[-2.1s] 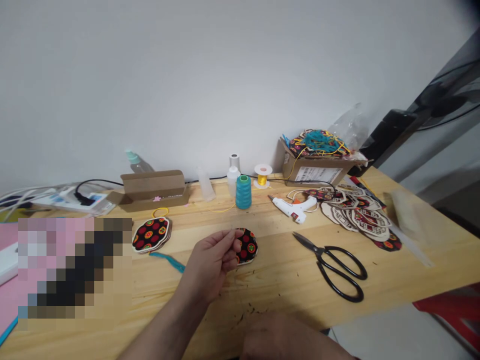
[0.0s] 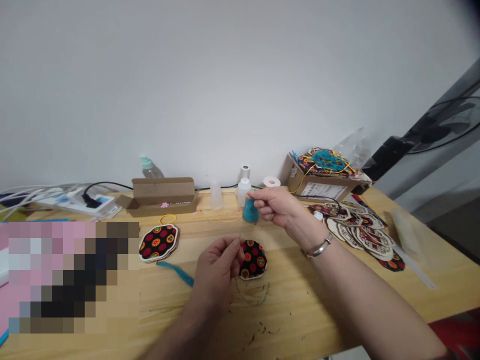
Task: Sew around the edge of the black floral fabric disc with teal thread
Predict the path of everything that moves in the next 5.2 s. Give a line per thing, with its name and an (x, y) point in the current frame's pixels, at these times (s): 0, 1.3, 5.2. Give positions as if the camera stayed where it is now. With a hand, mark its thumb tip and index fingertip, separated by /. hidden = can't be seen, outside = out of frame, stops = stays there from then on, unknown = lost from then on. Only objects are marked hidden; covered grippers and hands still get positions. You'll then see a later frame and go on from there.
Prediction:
sewing needle with teal thread: (242, 226) (239, 225) (237, 272)
left hand: (244, 238)/(244, 244) (236, 246)/(238, 249) (236, 270)/(236, 278)
right hand: (247, 194)/(255, 198) (267, 149)/(261, 154) unknown

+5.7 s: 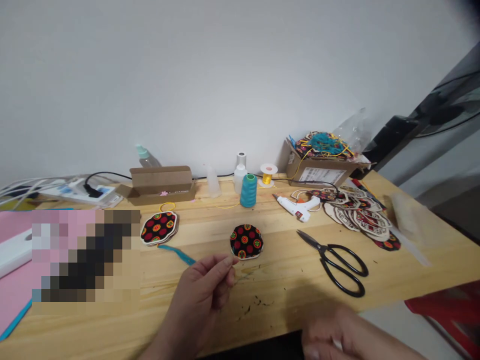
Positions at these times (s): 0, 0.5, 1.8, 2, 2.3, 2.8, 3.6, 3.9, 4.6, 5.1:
black scissors: (334, 261) (334, 261) (334, 261) (334, 261) (334, 261) (334, 260) (314, 296) (291, 305) (284, 296) (285, 297)
sewing needle with teal thread: (237, 261) (235, 259) (228, 251) (230, 252) (245, 256) (246, 268) (245, 266) (240, 266) (244, 271) (244, 269)
left hand: (234, 258)/(235, 264) (236, 260)/(236, 271) (228, 250)/(228, 257) (228, 250)/(229, 257) (243, 258)/(244, 261) (243, 264)/(245, 269) (241, 264)/(245, 268) (237, 264)/(241, 268) (248, 271)/(252, 271) (250, 272)/(253, 269)
right hand: (302, 337)/(302, 353) (240, 229)/(229, 249) (342, 36)/(299, 91) (298, 192)/(301, 191) (271, 238)/(258, 229) (343, 260)/(330, 246) (310, 308)/(302, 295) (293, 339)/(293, 325) (278, 321)/(287, 314) (276, 316)/(291, 316)

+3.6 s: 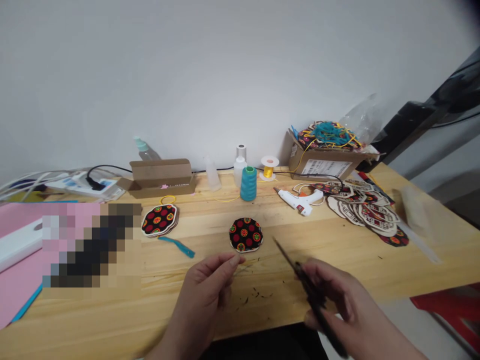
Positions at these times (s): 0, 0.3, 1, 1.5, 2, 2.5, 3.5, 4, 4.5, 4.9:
black scissors: (311, 291) (287, 299) (281, 290) (281, 290) (283, 294) (353, 275) (354, 262) stops
sewing needle with teal thread: (242, 259) (237, 259) (241, 263) (241, 262) (239, 257) (226, 257) (244, 259) (244, 256) (225, 252) (248, 241)
left hand: (238, 256)/(243, 261) (234, 256)/(239, 261) (245, 263)/(250, 264) (247, 264)/(250, 262) (240, 256)/(242, 255) (206, 230)/(230, 236) (245, 261)/(253, 253) (239, 256)/(241, 267) (215, 243)/(218, 243) (240, 238)/(246, 240)
right hand: (308, 302)/(300, 289) (289, 332)/(289, 318) (275, 314)/(285, 307) (273, 308)/(288, 309) (274, 323)/(290, 316) (359, 280)/(357, 280) (248, 257)/(250, 264) (267, 245)/(265, 249) (266, 265)/(264, 268) (266, 241)/(263, 250)

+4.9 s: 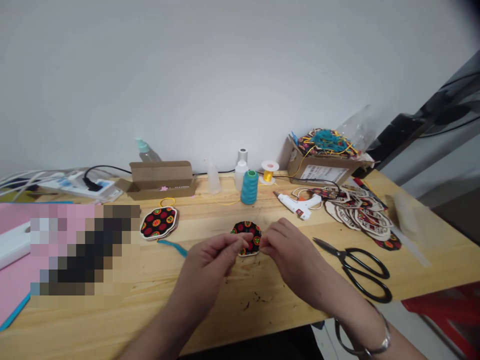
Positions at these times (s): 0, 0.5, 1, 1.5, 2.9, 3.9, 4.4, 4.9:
sewing needle with teal thread: (251, 244) (252, 228) (248, 234) (246, 234) (253, 240) (262, 267) (251, 248) (248, 237)
left hand: (244, 241)/(249, 243) (242, 231)/(247, 238) (246, 239)/(253, 247) (245, 234)/(250, 240) (254, 242)/(258, 248) (262, 265)/(269, 281) (255, 246)/(256, 250) (252, 237)/(253, 239)
right hand: (268, 244)/(265, 253) (268, 219)/(262, 223) (251, 226)/(251, 232) (249, 236)/(249, 241) (253, 236)/(256, 237) (253, 330)/(248, 345) outside outside/(233, 345)

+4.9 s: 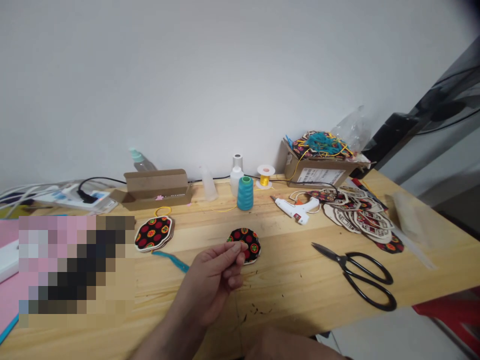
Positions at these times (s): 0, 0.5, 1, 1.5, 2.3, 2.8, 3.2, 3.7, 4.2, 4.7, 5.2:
sewing needle with teal thread: (242, 247) (249, 258) (240, 247) (240, 226) (221, 264) (239, 266) (235, 269) (244, 262) (244, 267) (247, 265) (241, 273)
left hand: (245, 248)/(246, 249) (240, 249)/(242, 255) (238, 253)/(241, 261) (234, 240)/(237, 248) (217, 258)/(222, 264) (209, 242)/(239, 242) (221, 254)/(243, 247) (241, 259)/(237, 250) (250, 268)/(251, 272) (249, 269)/(249, 285) (240, 262)/(240, 268)
right hand: outside (268, 246)/(265, 255) (247, 237)/(242, 238) (259, 162)/(258, 170) (256, 174)/(241, 169) (246, 264)/(245, 269) (236, 275)/(235, 272) (248, 259)/(253, 263) (244, 261)/(249, 267) (247, 256)/(247, 266) (359, 271)/(347, 256)

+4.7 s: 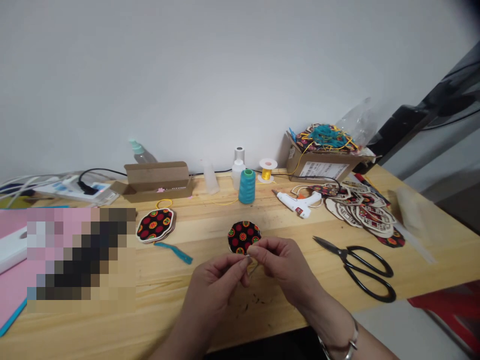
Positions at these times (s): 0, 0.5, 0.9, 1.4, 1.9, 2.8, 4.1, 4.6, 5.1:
black scissors: (354, 266) (354, 265) (353, 267) (310, 300) (286, 294) (280, 290) (358, 265) stops
sewing needle with teal thread: (249, 256) (243, 264) (243, 263) (244, 263) (244, 261) (245, 264) (239, 275) (243, 270) (246, 263)
left hand: (251, 260)/(250, 275) (242, 253)/(241, 259) (241, 252)/(241, 255) (243, 253)/(243, 256) (244, 257)/(245, 258) (246, 261)/(248, 259) (214, 239)/(238, 248) (221, 247)/(245, 246) (246, 267)/(253, 262)
right hand: (249, 248)/(249, 257) (359, 263)/(348, 249) (362, 274)/(352, 257) (312, 332)/(298, 305) (273, 327)/(282, 315) (260, 317)/(283, 310) (360, 267)/(363, 272) (247, 272)/(244, 261) (250, 256)/(253, 268)

